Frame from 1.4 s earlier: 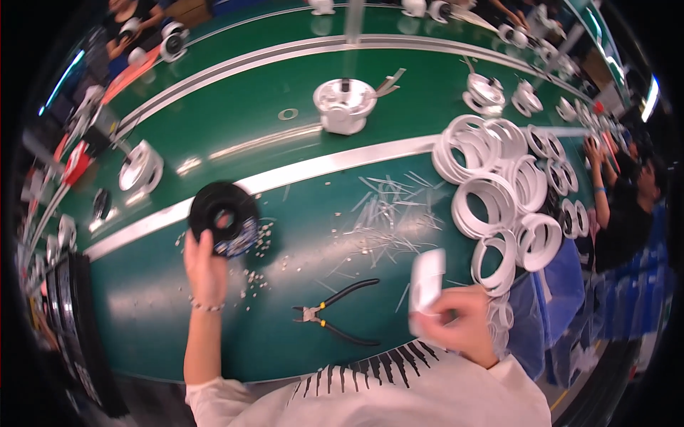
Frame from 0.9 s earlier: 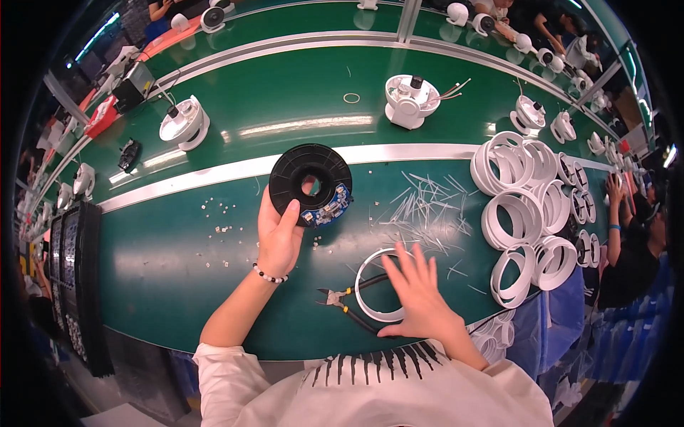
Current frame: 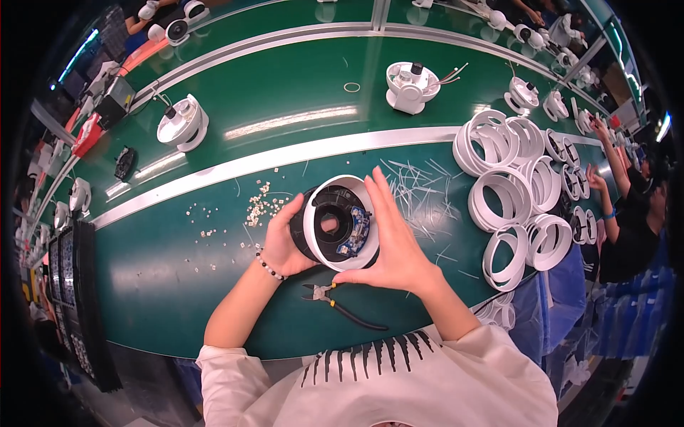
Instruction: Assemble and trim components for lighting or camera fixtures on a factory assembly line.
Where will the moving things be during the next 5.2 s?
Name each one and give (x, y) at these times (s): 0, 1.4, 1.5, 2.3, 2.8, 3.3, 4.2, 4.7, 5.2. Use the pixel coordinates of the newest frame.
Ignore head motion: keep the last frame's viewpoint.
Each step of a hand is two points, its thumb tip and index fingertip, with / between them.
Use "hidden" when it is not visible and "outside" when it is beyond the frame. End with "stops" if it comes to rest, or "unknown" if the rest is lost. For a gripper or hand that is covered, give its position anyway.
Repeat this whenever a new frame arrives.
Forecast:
black disc with circuit board: (329, 223) (301, 237) (299, 238) (324, 185) (318, 192) (335, 178) (492, 101) stops
white plastic ring: (342, 223) (299, 240) (296, 241) (326, 183) (320, 191) (335, 176) (493, 100) stops
black and yellow cutting pliers: (335, 297) (335, 297) (335, 297) (335, 297) (335, 297) (335, 297) (285, 299) (337, 185) (341, 143)
white camera housing with wires: (182, 124) (182, 124) (182, 124) (182, 124) (182, 124) (182, 124) (254, 88) hidden (185, 157)
left hand: (298, 194)/(338, 193) (227, 196)/(298, 195) (226, 201)/(293, 197) (279, 147)/(318, 156) (286, 171)/(313, 183) (300, 151)/(320, 168) (257, 105)/(260, 100) (271, 166)/(264, 111) (271, 180)/(267, 114)
right hand: (341, 282)/(371, 176) (290, 288)/(300, 190) (286, 290)/(298, 191) (326, 219)/(321, 188) (322, 220)/(308, 207) (330, 229)/(323, 205) (313, 317)/(289, 287) (354, 229)/(342, 175) (367, 183)/(354, 128)

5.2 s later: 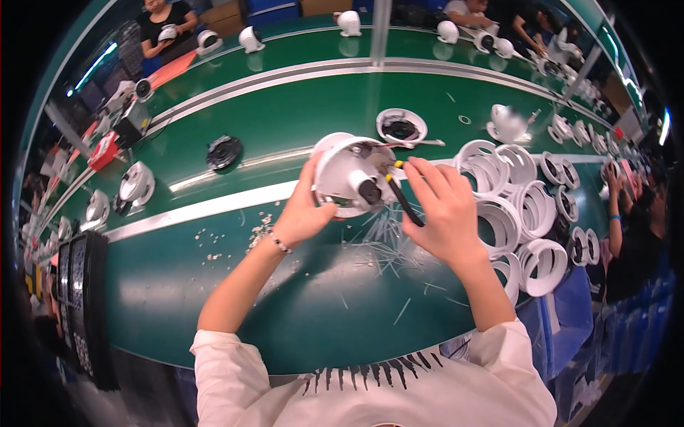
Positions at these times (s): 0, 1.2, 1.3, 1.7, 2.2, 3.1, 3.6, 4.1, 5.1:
black and yellow cutting pliers: (398, 179) hidden hidden hidden hidden (424, 289) stops
white camera housing with wires: (353, 174) (543, 138) (562, 171) stops
black disc with circuit board: (223, 153) (223, 153) hidden hidden hidden (293, 250) (355, 227) (390, 208) (444, 229)
white plastic ring: (504, 278) (504, 278) (504, 278) (504, 278) (504, 278) (515, 266) (504, 292) (429, 288) (413, 237)
left hand: (329, 209)/(325, 150) (338, 128)/(343, 124) (351, 125)/(356, 121) (377, 145)/(386, 146) (377, 138)/(390, 143) (237, 247)/(248, 237) (298, 222)/(305, 206) (335, 203)/(343, 185) (359, 204)/(411, 209)
right hand: (414, 212)/(409, 168) (403, 330)/(405, 306) (400, 328)/(401, 306) (404, 315)/(410, 285) (399, 314)/(409, 281) (510, 269)/(521, 273) (488, 293)/(499, 305) (423, 318)/(446, 256) (411, 275)/(451, 197)

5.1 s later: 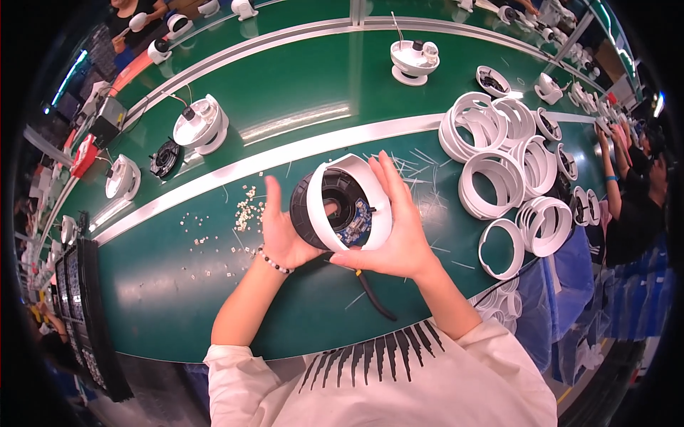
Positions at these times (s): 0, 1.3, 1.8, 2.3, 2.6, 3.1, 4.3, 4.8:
black disc with circuit board: (493, 82) (493, 82) (493, 82) (493, 82) (493, 82) (362, 88) (466, 80) (466, 80)
white plastic ring: (493, 82) (493, 82) (493, 82) (493, 82) (493, 82) (364, 90) (466, 80) (466, 80)
black and yellow cutting pliers: (364, 282) (364, 282) (364, 282) (364, 282) (364, 282) (369, 268) (426, 122) (428, 129)
black disc with circuit board: (330, 208) (345, 209) (346, 212) (364, 190) (365, 172) hidden hidden hidden
white plastic ring: (349, 207) (359, 198) (349, 209) (371, 186) (372, 164) hidden hidden hidden
white camera housing with wires: (201, 124) (201, 124) (201, 124) (201, 124) (201, 124) (201, 124) (367, 112) (380, 115)
left hand: (272, 177)/(338, 174) (312, 180)/(350, 170) (286, 171)/(357, 170) (339, 168)/(377, 155) (335, 138)/(371, 134) (334, 80)/(347, 84) (342, 152)/(331, 113) (350, 152)/(335, 113)
right hand: (337, 258)/(388, 155) (349, 254)/(379, 152) (350, 258)/(370, 157) (350, 235)/(414, 149) (354, 207)/(410, 127) (379, 333)/(374, 276) (433, 152)/(444, 112) (438, 158)/(445, 120)

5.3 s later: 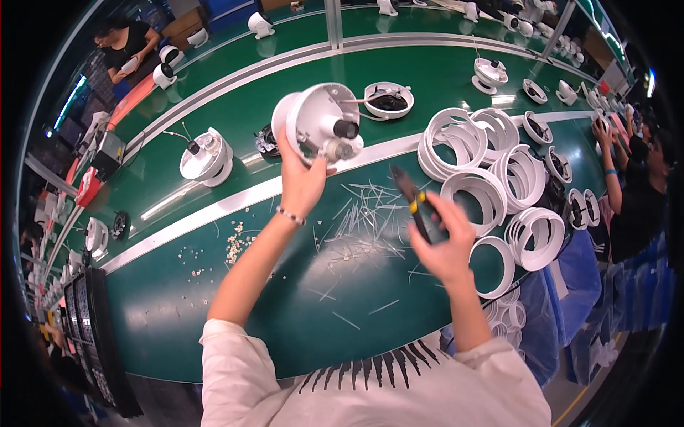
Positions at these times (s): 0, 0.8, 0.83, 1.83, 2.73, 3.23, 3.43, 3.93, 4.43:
black and yellow cutting pliers: (419, 203) (345, 316) (348, 315) (348, 308) stops
white camera housing with wires: (318, 125) (375, 98) stops
black disc with circuit board: (267, 142) (304, 128) (307, 127) (245, 218) (243, 239) (275, 274) (279, 272) (277, 276) (277, 277)
white plastic ring: (491, 267) (491, 267) (491, 267) (440, 308) (371, 266) (317, 262) (341, 243) (315, 258) (309, 258)
left hand: (324, 154)/(291, 120) (291, 124)/(282, 110) (293, 125)/(285, 111) (250, 219)/(240, 193) (272, 236)/(256, 208) (262, 222)/(317, 224) (279, 227)/(321, 219) (273, 232)/(312, 224) (259, 229)/(316, 224)
right hand: (415, 225)/(428, 196) (358, 333)/(350, 306) (359, 333)/(351, 305) (464, 329)/(473, 323) (345, 310)/(392, 228) (317, 311)/(336, 209) (322, 295)/(360, 202) (307, 299)/(340, 213) (304, 302)/(331, 216)

